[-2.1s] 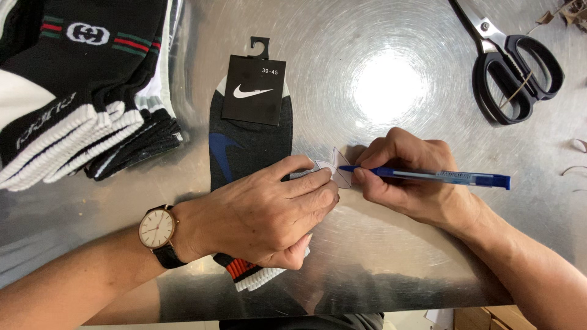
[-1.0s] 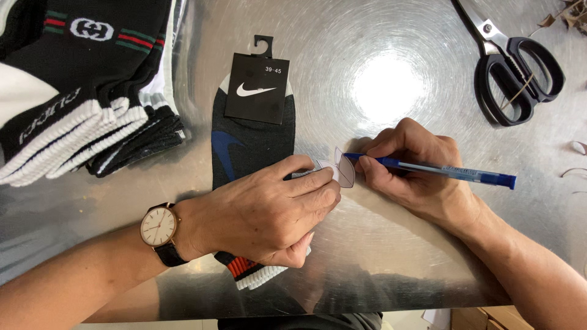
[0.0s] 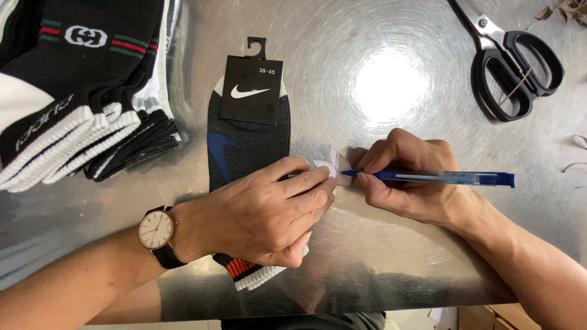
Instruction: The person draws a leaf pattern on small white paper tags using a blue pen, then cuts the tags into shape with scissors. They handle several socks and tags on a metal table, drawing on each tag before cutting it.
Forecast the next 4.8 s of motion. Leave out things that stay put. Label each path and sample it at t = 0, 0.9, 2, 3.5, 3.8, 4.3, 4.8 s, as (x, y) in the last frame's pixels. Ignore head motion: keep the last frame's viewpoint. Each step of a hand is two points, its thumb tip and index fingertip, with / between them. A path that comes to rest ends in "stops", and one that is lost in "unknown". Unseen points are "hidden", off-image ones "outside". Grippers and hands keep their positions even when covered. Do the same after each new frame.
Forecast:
blue ballpoint pen: (428, 177) (429, 170) (430, 175) (438, 177) (441, 173) (453, 158) (441, 159)
left hand: (304, 230)/(322, 198) (306, 233)/(323, 199) (310, 223)/(324, 190) (311, 224)/(325, 193) (311, 224)/(324, 192) (310, 229)/(334, 190) (312, 238)/(332, 192)
right hand: (359, 181)/(376, 171) (362, 166)/(378, 159) (361, 177)/(379, 172) (366, 179)/(386, 174) (369, 169)/(388, 167) (379, 160)/(395, 154) (370, 157)/(386, 151)

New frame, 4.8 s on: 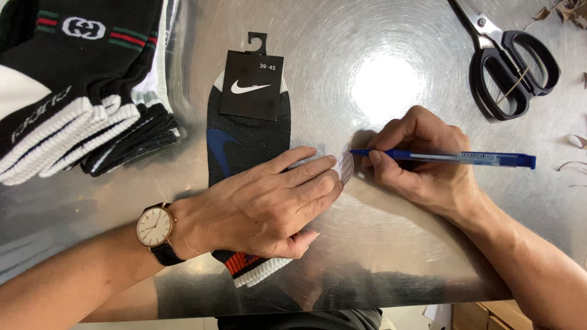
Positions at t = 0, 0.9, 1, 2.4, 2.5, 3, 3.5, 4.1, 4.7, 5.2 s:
blue ballpoint pen: (443, 157) (442, 166) (442, 166) (437, 167) (434, 172) (442, 176) (438, 171) (438, 178) (435, 171) (434, 167)
left hand: (313, 236)/(334, 190) (317, 237)/(332, 192) (317, 237)/(332, 193) (317, 240)/(326, 197) (317, 240)/(323, 200) (318, 241)/(321, 202) (318, 240)/(321, 202) (320, 236)/(319, 201) (320, 236)/(313, 206) (319, 234)/(316, 202)
right hand: (371, 155)/(387, 149) (370, 174)/(385, 169) (370, 176)/(385, 171) (367, 172)/(383, 167) (365, 179)/(381, 174) (367, 180)/(385, 176) (367, 174)/(383, 171) (366, 181)/(384, 176) (364, 177)/(381, 172) (363, 171)/(379, 165)

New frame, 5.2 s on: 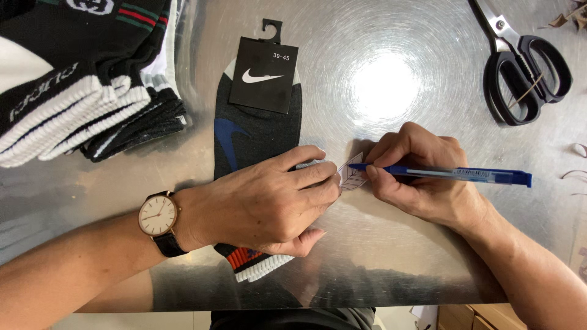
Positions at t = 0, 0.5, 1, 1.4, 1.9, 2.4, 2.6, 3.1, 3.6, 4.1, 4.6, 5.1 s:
blue ballpoint pen: (440, 173) (446, 179) (434, 183) (433, 174) (431, 181) (431, 184) (430, 184) (431, 179) (430, 185) (460, 165) (460, 165) (443, 179)
left hand: (320, 233)/(319, 201) (320, 230)/(312, 204) (320, 232)/(313, 202) (319, 230)/(308, 207) (319, 230)/(303, 214) (318, 228)/(307, 207) (317, 227)/(306, 208) (317, 226)/(306, 207) (318, 226)/(307, 208) (320, 230)/(321, 196) (315, 239)/(331, 200) (321, 250)/(337, 201)
right hand: (368, 173)/(384, 168) (373, 182)/(391, 180) (364, 186)/(382, 181) (363, 177)/(379, 170) (364, 187)/(381, 181) (363, 187)/(379, 182) (361, 188)/(377, 182) (359, 184)/(375, 177) (364, 189)/(379, 183) (387, 164)/(402, 156) (387, 162)/(401, 160) (374, 174)/(393, 170)

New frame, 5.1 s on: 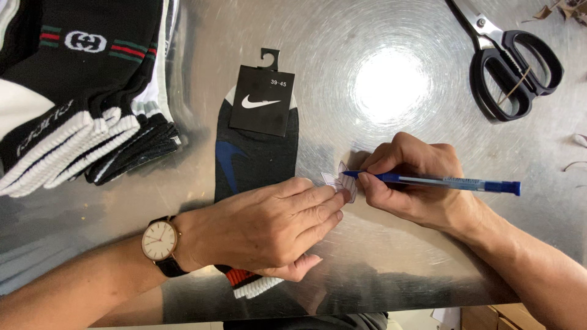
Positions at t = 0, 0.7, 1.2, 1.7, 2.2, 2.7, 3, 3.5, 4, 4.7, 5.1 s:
blue ballpoint pen: (431, 182) (431, 177) (444, 170) (441, 172) (436, 178) (435, 174) (435, 177) (444, 169) (443, 167) (434, 178) (434, 178)
white paper leaf cutout: (341, 182) (341, 183) (341, 183) (346, 190) (347, 190) (347, 191) (347, 191) (347, 184) (344, 178) (346, 172) (347, 172)
left hand: (315, 261)/(328, 211) (316, 263)/(328, 211) (317, 260)/(328, 214) (318, 262)/(321, 211) (317, 263)/(316, 213) (318, 263)/(318, 211) (318, 263)/(319, 211) (316, 261)/(334, 205) (328, 286)/(338, 195) (338, 289)/(343, 201) (336, 287)/(343, 201)
right hand: (362, 181)/(381, 175) (363, 171)/(381, 168) (370, 172)/(387, 170) (372, 180)/(387, 177) (367, 187)/(382, 182) (366, 180)/(383, 176) (366, 182)/(384, 178) (375, 174)/(389, 165) (377, 167)/(388, 161) (365, 174)/(384, 172) (365, 176)/(385, 171)

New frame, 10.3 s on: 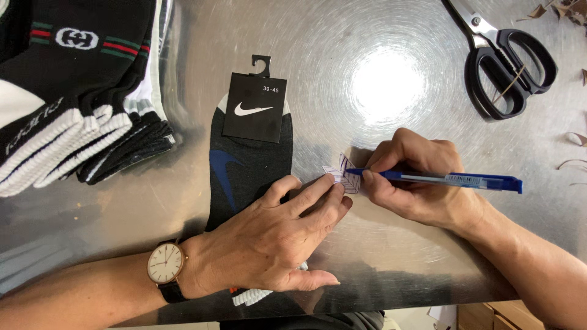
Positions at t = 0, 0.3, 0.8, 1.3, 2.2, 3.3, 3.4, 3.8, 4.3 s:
right hand: (365, 181)/(383, 175) (372, 180)/(387, 176) (370, 173)/(389, 171) (370, 180)/(386, 174) (369, 182)/(386, 177) (367, 181)/(385, 179) (366, 181)/(384, 178) (363, 179)/(382, 174) (374, 167)/(393, 166)

